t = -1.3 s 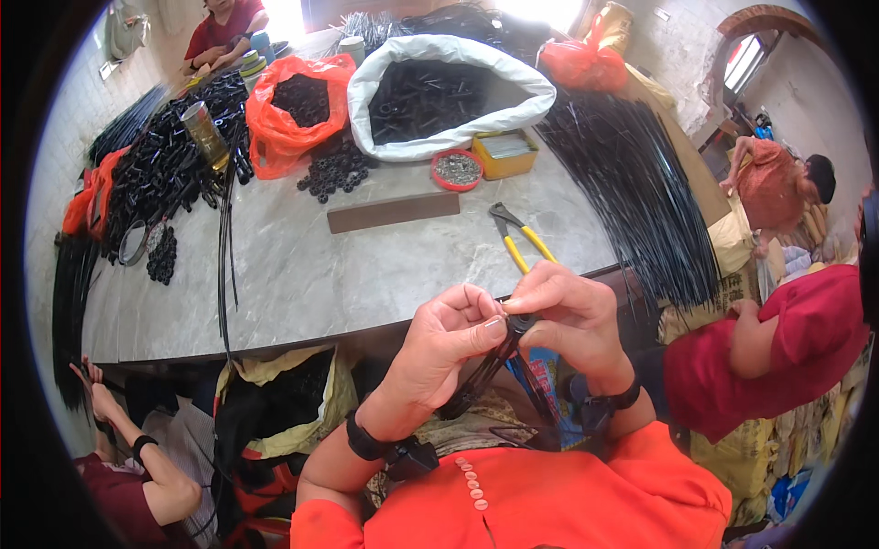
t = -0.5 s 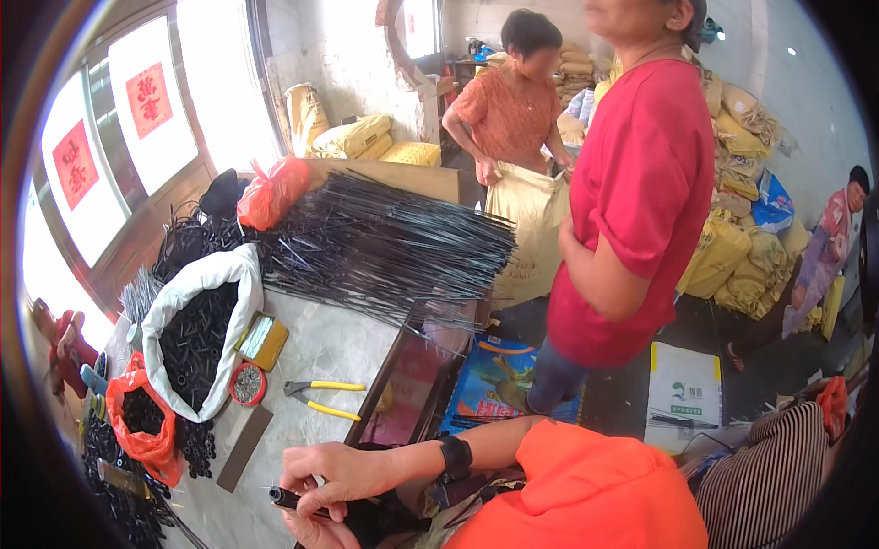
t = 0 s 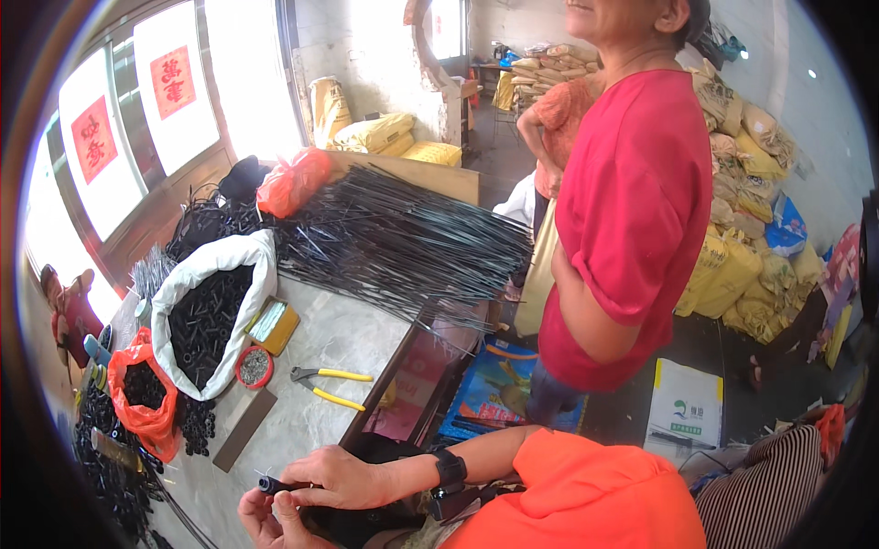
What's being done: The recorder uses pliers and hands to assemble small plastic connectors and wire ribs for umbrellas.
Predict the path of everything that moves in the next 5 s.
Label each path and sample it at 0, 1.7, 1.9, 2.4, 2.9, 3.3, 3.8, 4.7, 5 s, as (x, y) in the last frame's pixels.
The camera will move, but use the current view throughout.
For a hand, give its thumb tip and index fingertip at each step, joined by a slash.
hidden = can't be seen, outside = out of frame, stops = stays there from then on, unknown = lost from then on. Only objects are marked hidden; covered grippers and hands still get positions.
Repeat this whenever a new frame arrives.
black umbrella rib bundle with plastic hub: (282, 487) (260, 532) (263, 529) (271, 531) (270, 534) (271, 538) (263, 548) outside outside
thin silver wire: (262, 476) (278, 525) (276, 521) (277, 523) (276, 524) (280, 530) (273, 545) (289, 547) outside
left hand: (270, 495)/(264, 490) (270, 537)/(252, 523) (277, 534)/(255, 521) (286, 532)/(259, 526) (285, 535)/(258, 529) (287, 540)/(259, 533) (269, 547)/(254, 548) outside/(262, 543) outside/(264, 542)
right hand: (292, 500)/(291, 485) (308, 534)/(295, 523) (299, 530)/(275, 501) (293, 530)/(274, 520) (291, 527)/(278, 524) (285, 523)/(272, 514) (285, 544)/(287, 533) (335, 392)/(346, 367) (327, 368)/(323, 386)

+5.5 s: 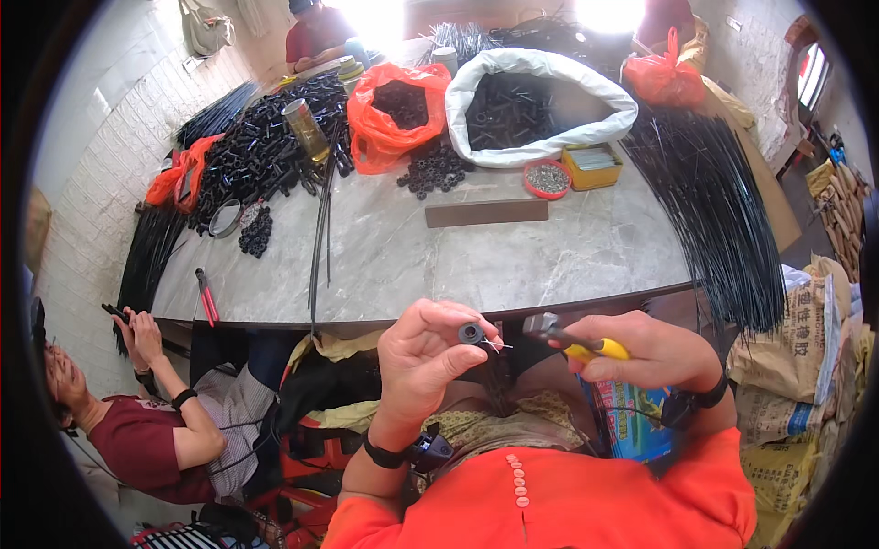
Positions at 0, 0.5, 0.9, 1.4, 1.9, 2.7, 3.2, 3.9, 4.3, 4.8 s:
black umbrella rib bundle with plastic hub: (471, 335) (466, 334) (470, 337) (470, 333) (464, 333) (456, 333) (476, 358) (483, 348) (469, 341) (489, 369)
yellow-handled pliers: (577, 343) (545, 354) (545, 354) (542, 349) (538, 345) (532, 328) (558, 373) (558, 369) (543, 338) (555, 388)
thin silver wire: (496, 344) (489, 338) (490, 341) (492, 337) (489, 335) (475, 338) (499, 368) (507, 359) (492, 346) (512, 378)
right hand: (585, 374)/(565, 340) (557, 389)/(535, 340) (557, 387)/(533, 344) (557, 386)/(532, 347) (552, 377)/(540, 347) (567, 344)/(561, 310) (571, 442)/(575, 393) (576, 432)/(576, 389) (581, 354)/(574, 306) (571, 449)/(577, 417)

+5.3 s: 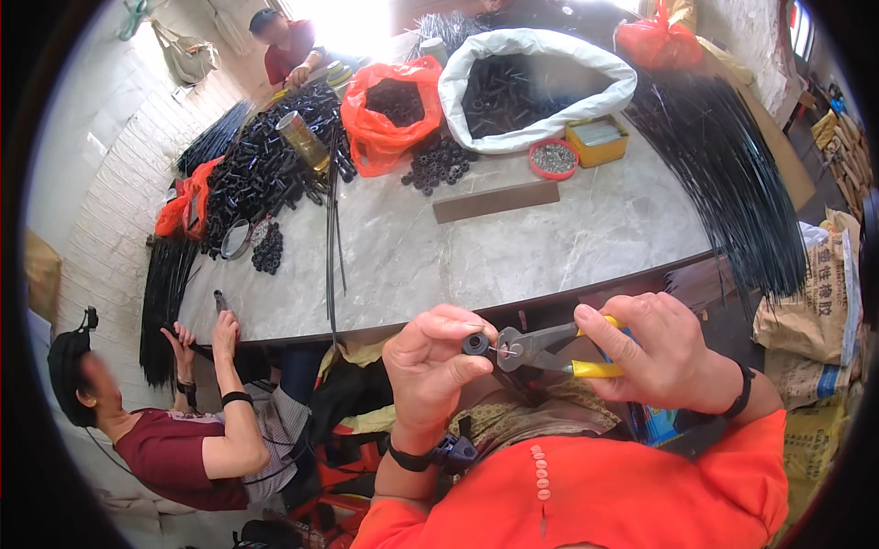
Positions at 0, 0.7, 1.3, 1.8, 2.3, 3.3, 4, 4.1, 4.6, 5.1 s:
black umbrella rib bundle with plastic hub: (475, 344) (487, 336) (500, 342) (503, 342) (502, 328) (498, 327) (505, 329) stops
yellow-handled pliers: (555, 350) (562, 368) (575, 381) (578, 382) (569, 376) (574, 371) (583, 368) stops
thin silver wire: (500, 350) (510, 345) (518, 353) hidden hidden hidden hidden hidden hidden hidden
left hand: (490, 368)/(469, 332) (493, 356)/(486, 319) (510, 363)/(500, 329) (511, 362)/(505, 327) (507, 349)/(502, 312) (504, 348)/(495, 312) (513, 353)/(501, 318) (512, 352)/(499, 318) (515, 355)/(503, 320) (515, 357)/(503, 324)
right hand: (593, 364)/(586, 308) (591, 403)/(567, 361) (589, 419)/(569, 397) (603, 402)/(574, 408) (583, 399)/(566, 405) (594, 388)/(563, 390) (607, 384)/(586, 397) (605, 386)/(588, 397) (611, 384)/(585, 386) (599, 394)/(589, 398)

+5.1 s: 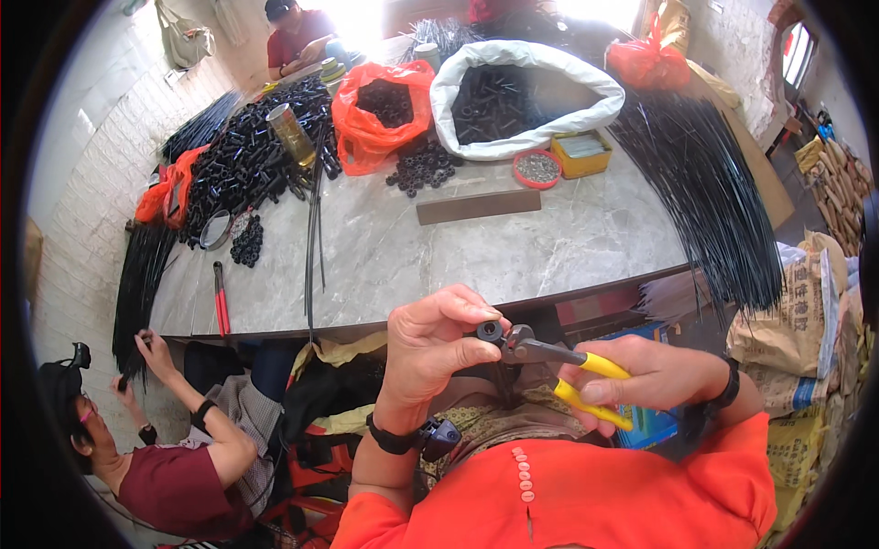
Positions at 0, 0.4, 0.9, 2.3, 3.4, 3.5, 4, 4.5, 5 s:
black umbrella rib bundle with plastic hub: (489, 331) (479, 324) (456, 336) (479, 337) (495, 329) (491, 327) (479, 318) (478, 316) (472, 314)
yellow-handled pliers: (566, 371) (566, 354) (591, 231) hidden (599, 232) stops
small metal pin: hidden hidden hidden hidden (536, 261) (533, 267) (523, 253) (531, 231) (525, 242)
left hand: (497, 354)/(486, 321) (485, 347)/(475, 314) (462, 354)/(454, 317) (452, 335)/(449, 299) (500, 346)/(487, 312) (497, 344)/(485, 310) (485, 334)/(472, 304) (483, 334)/(473, 304) (477, 331)/(468, 301)
right hand: (580, 392)/(568, 397) (572, 377)/(572, 375) (591, 246)/(604, 231) (523, 160)/(526, 166) (539, 269)/(546, 262) (536, 277)/(543, 269) (531, 254)/(532, 258) (537, 236)/(546, 232) (533, 244)/(531, 235)

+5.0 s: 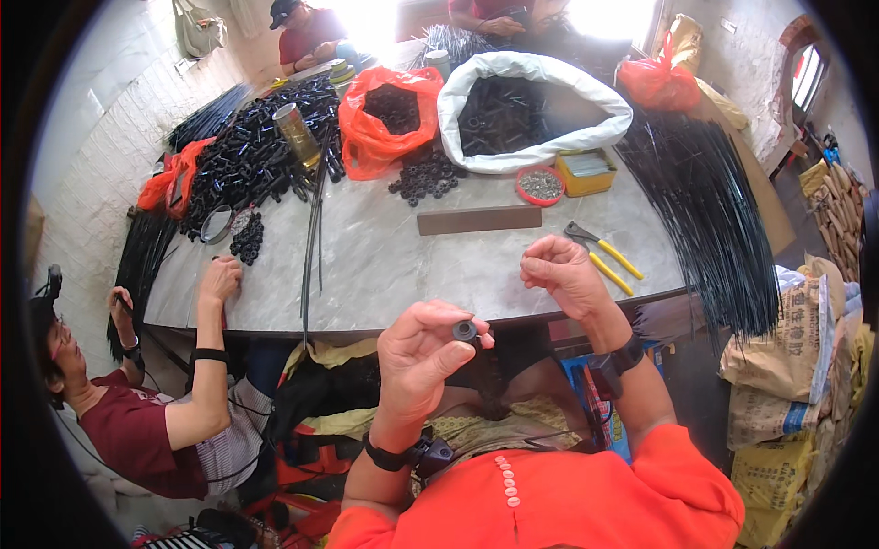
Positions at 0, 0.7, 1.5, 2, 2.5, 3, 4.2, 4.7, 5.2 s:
black umbrella rib bundle with plastic hub: (466, 332) (461, 337) (458, 342) stops
small metal pin: (523, 259) (526, 319) (513, 326) (517, 340) (523, 343) (483, 340) (476, 342) stops
left hand: (470, 349)/(462, 319) (467, 355)/(459, 322) (464, 359)/(456, 327) (459, 361)/(450, 331) (466, 363)/(454, 331) (468, 363)/(454, 332) (467, 363)/(448, 332) stops
right hand: (531, 262)/(530, 253) (529, 315)/(533, 303) (523, 323)/(517, 319) (524, 340)/(518, 326) (529, 341)/(528, 330) (492, 343)/(492, 337) (482, 345)/(482, 341) (480, 347)/(476, 343) unknown

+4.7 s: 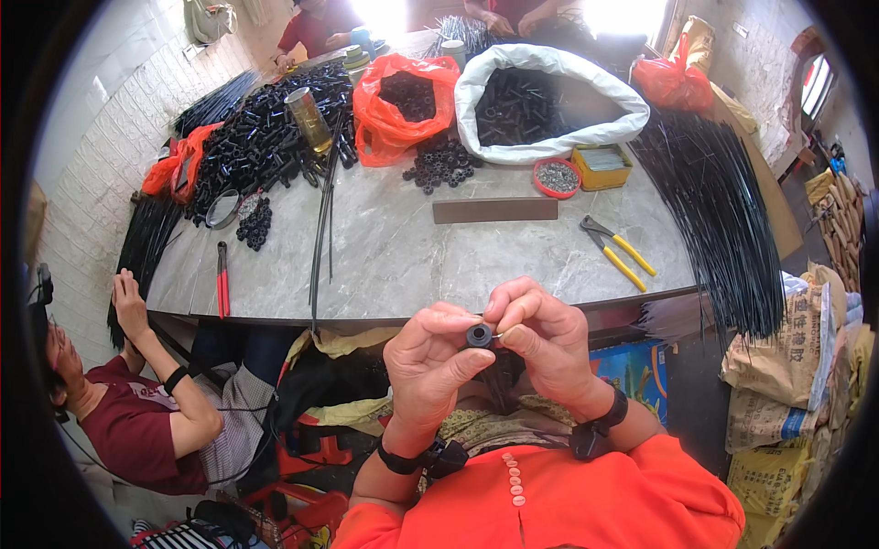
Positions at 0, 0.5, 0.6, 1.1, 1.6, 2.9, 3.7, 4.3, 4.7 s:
black umbrella rib bundle with plastic hub: (479, 335) (477, 335) (477, 335) (478, 334) (480, 335) (491, 351) (458, 315) (471, 324) (478, 329)
yellow-handled pliers: (614, 247) (614, 247) (614, 247) (614, 247) (614, 247) (623, 247) (547, 343) (544, 343) (549, 353)
left hand: (488, 356)/(470, 324) (485, 356)/(467, 324) (486, 356)/(468, 324) (490, 358)/(466, 321) (491, 357)/(468, 320) (453, 327)/(451, 298) (457, 329)/(454, 299) (480, 340)/(467, 313) (486, 347)/(474, 317)

